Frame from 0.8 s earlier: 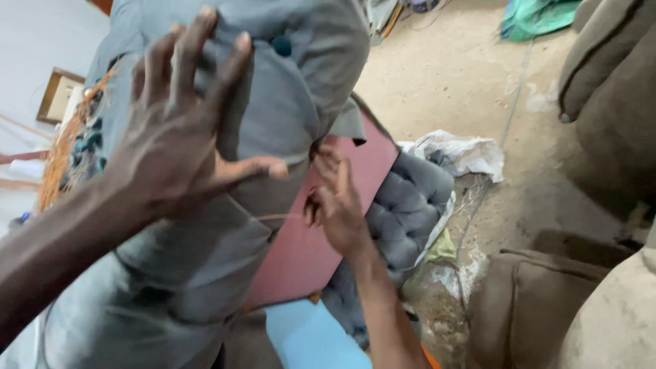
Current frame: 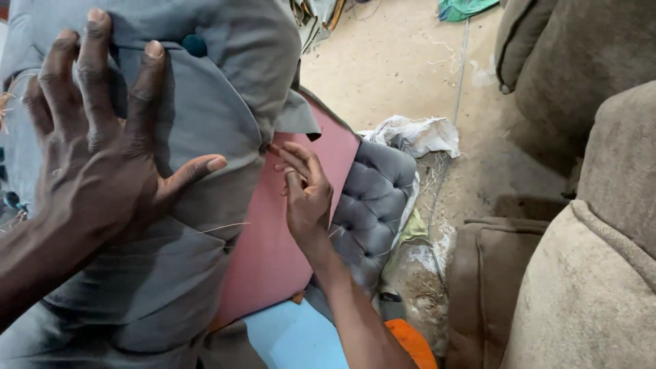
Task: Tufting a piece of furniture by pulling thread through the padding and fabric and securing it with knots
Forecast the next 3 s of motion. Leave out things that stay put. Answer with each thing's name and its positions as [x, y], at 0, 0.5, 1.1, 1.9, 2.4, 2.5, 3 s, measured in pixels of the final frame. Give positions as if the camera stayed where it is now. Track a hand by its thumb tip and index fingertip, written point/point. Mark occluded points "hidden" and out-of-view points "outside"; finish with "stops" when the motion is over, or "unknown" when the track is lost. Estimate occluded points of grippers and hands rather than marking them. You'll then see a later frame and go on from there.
long silver tufting needle: hidden hidden [54, 274] [48, 255] [102, 349] [105, 361] [143, 322]
left hand: [223, 155]/[157, 45] [226, 153]/[159, 43] [275, 98]/[206, 9] outside outside outside outside
right hand: [291, 165]/[287, 145] [269, 163]/[268, 137] [346, 178]/[343, 166] outside outside outside outside

